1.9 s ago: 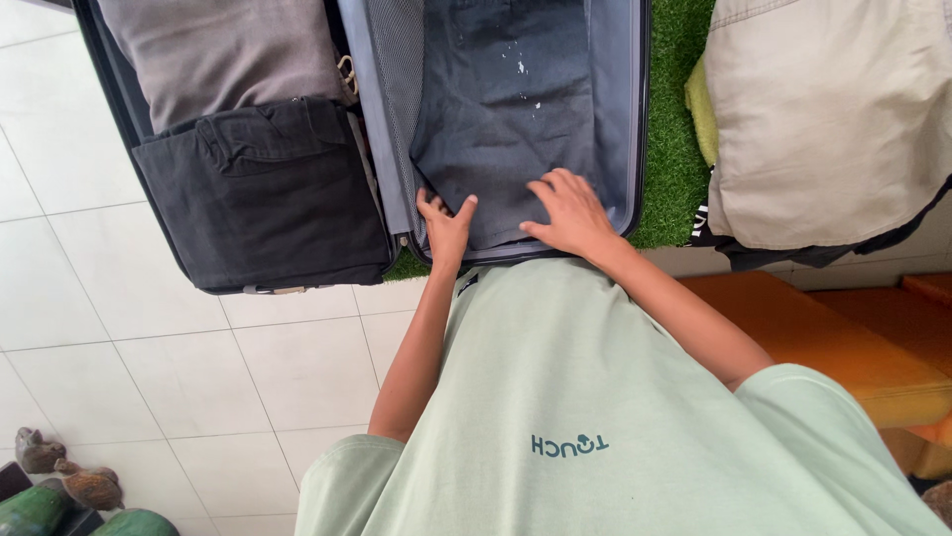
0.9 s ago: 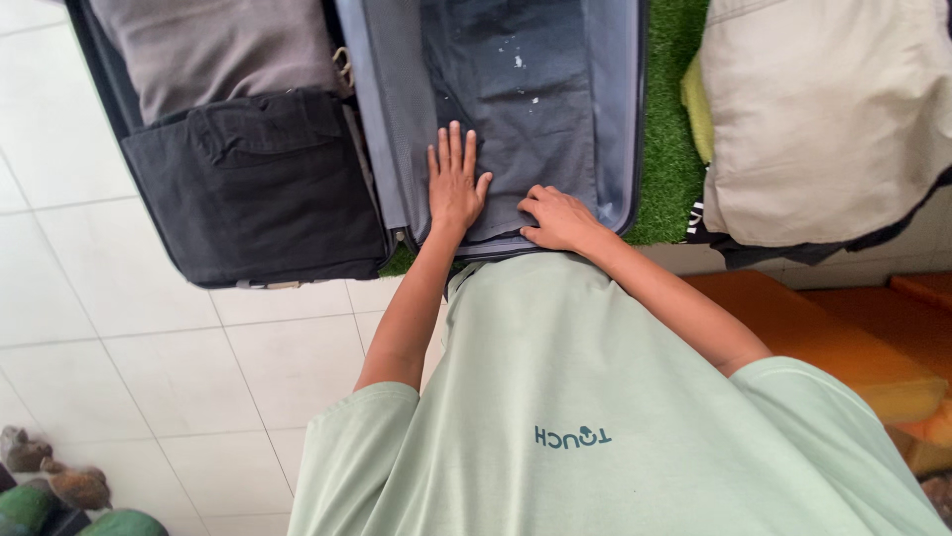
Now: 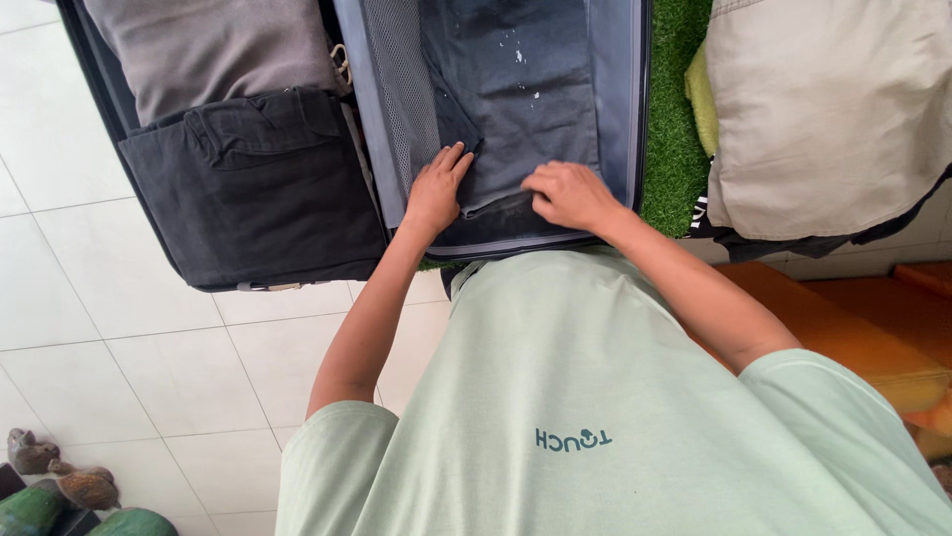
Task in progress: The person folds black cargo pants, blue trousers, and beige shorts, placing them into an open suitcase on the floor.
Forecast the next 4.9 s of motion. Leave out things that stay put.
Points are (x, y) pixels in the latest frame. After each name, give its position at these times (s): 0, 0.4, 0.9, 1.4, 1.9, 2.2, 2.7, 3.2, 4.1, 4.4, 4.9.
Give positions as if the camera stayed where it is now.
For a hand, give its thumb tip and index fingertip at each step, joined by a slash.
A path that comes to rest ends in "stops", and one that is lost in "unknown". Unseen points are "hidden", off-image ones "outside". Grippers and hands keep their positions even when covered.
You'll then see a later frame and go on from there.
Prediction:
blue-grey trousers: (512, 104) (511, 108) (509, 100) (516, 86) (508, 85) (508, 62) outside outside (496, 64) (503, 116) (516, 103)
left hand: (447, 201)/(469, 154) (455, 197)/(474, 161) (474, 180)/(466, 174) (468, 150)/(460, 159) (470, 157)/(462, 162) (459, 111)/(447, 138) outside outside (453, 137)/(432, 128) (457, 184)/(433, 170) (460, 93)/(434, 77)
right hand: (538, 196)/(531, 189) (535, 135)/(525, 126) (543, 144)/(533, 132) (518, 218)/(518, 202) (553, 150)/(555, 130) (556, 94)/(561, 78) outside outside (561, 124)/(558, 121) (562, 168)/(557, 161) (560, 74)/(568, 9)

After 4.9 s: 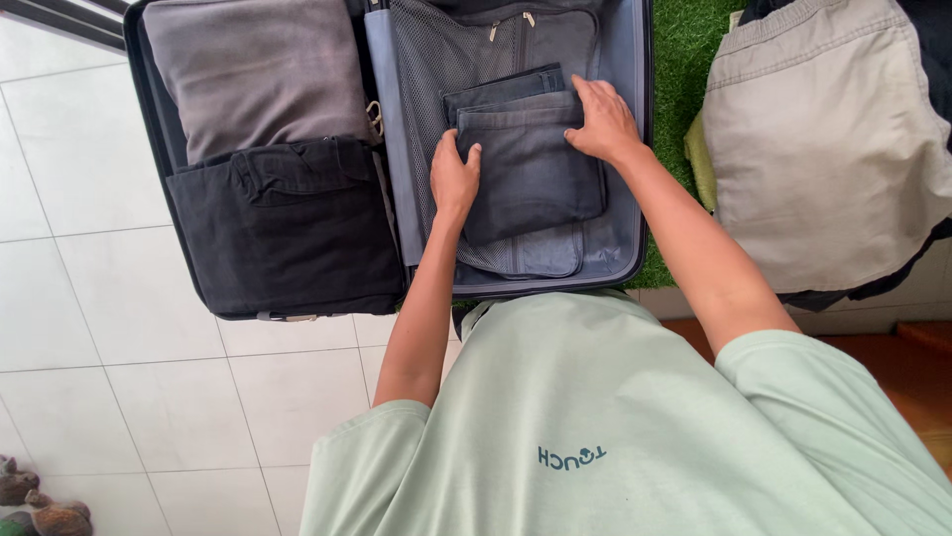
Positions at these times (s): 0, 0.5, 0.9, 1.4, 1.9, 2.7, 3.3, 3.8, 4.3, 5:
blue-grey trousers: (527, 158) (524, 142) (522, 135) (510, 120) (515, 118) (508, 132) (526, 164) (505, 203) (251, 21) (262, 36)
left hand: (476, 147)/(452, 131) (456, 130)/(441, 127) (479, 133)/(449, 99) (480, 140)/(452, 106) (480, 138)/(452, 104) (484, 227)/(483, 176) (477, 201)/(489, 180) (433, 219)/(446, 191) (178, 58)/(173, 39) (222, 95)/(200, 85)
right hand: (568, 134)/(577, 80) (565, 89)/(570, 76) (545, 70)/(553, 60) (490, 143)/(487, 96) (500, 154)/(503, 108) (567, 201)/(546, 148) (596, 179)/(571, 157) (580, 172)/(552, 151) (366, 34)/outside (346, 108)/(320, 72)

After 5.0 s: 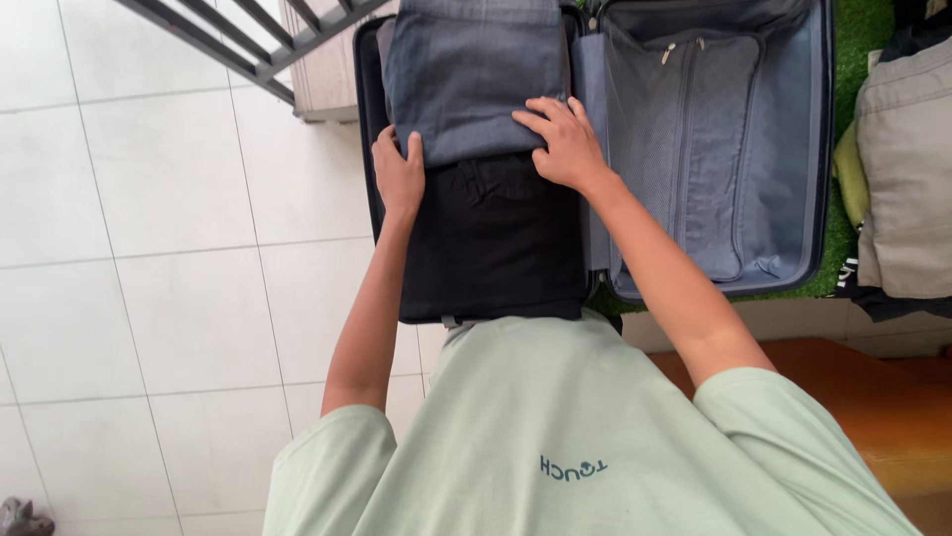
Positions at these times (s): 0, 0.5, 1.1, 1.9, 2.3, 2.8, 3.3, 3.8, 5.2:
blue-grey trousers: (476, 82) (473, 94) (481, 111) (474, 101) (475, 81) (450, 98) stops
beige shorts: (910, 173) (910, 173) (910, 173) (910, 173) (910, 173) (910, 173) (910, 173) (910, 173) (865, 178)
left hand: (413, 132)/(387, 122) (427, 57)/(398, 1) (435, 47)/(423, 50) (418, 49)/(391, 18) (429, 116)/(400, 74) (454, 178)/(441, 138) (401, 207)/(375, 176) (424, 300)/(405, 267) (732, 234)/(736, 219)
right hand: (539, 148)/(518, 114) (494, 61)/(512, 2) (479, 62)/(502, 35) (498, 46)/(511, 18) (505, 101)/(516, 54) (468, 191)/(470, 146) (493, 224)/(504, 178) (460, 297)/(459, 255) outside

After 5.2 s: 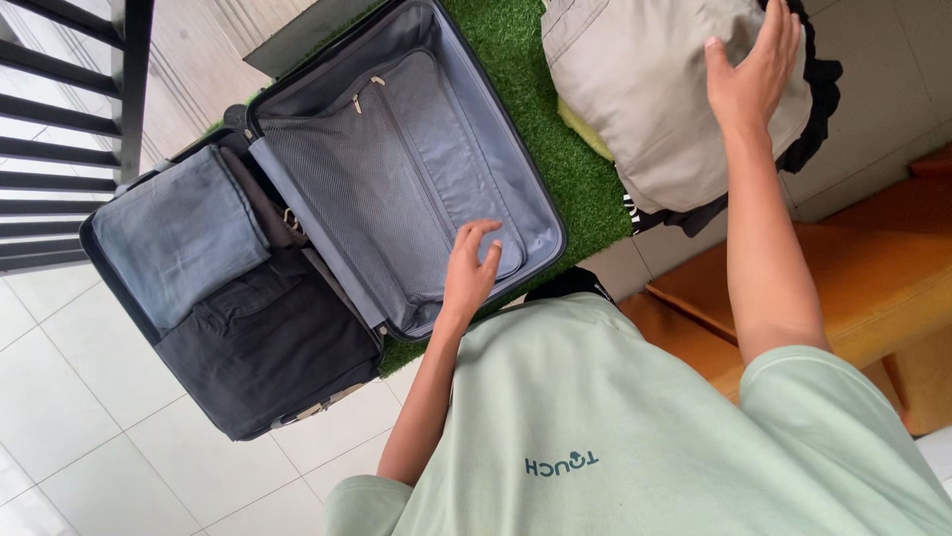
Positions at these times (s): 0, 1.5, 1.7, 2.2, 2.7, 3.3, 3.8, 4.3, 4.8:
beige shorts: (666, 92) (525, 215) (527, 241) (495, 294) (488, 292) (469, 297) (442, 303) (409, 319) (381, 253)
left hand: (496, 245)/(497, 226) (503, 243)/(504, 232) (494, 264)/(503, 247) (456, 306)/(467, 292) (443, 320)/(456, 305) (428, 326)/(441, 298) (333, 327)/(369, 302) (247, 343)/(277, 306) (178, 331)/(218, 306)
right hand: (720, 52)/(769, 8) (497, 311)/(505, 307) (488, 327)/(493, 322) (523, 266)/(527, 253) (496, 257)/(503, 231) (433, 373)/(420, 345) (479, 280)/(468, 262) (449, 225)/(443, 201) (495, 145)/(499, 130)

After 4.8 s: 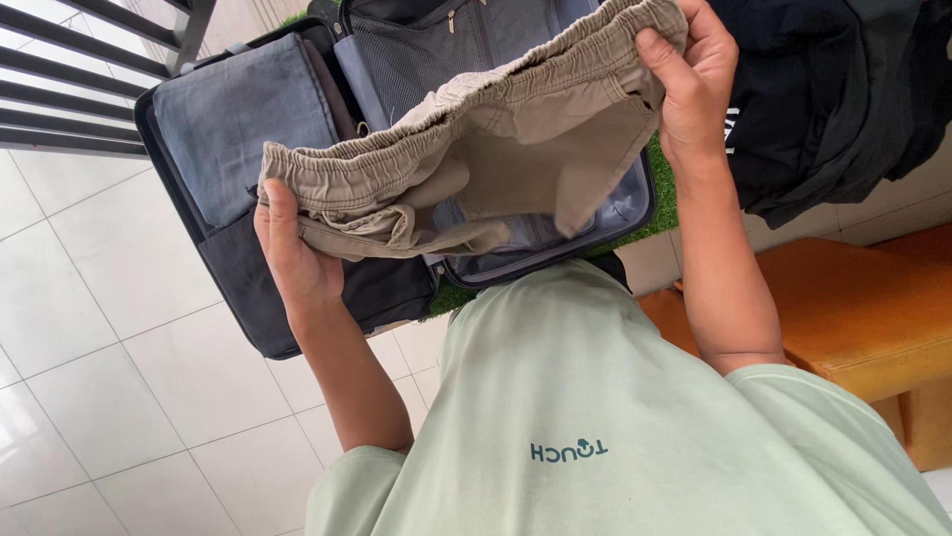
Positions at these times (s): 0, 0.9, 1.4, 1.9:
beige shorts: (483, 146) (426, 104) (502, 110) (522, 151)
left hand: (265, 186)/(304, 172) (177, 50)/(175, 64) (400, 254)/(429, 224) (446, 252)/(446, 228)

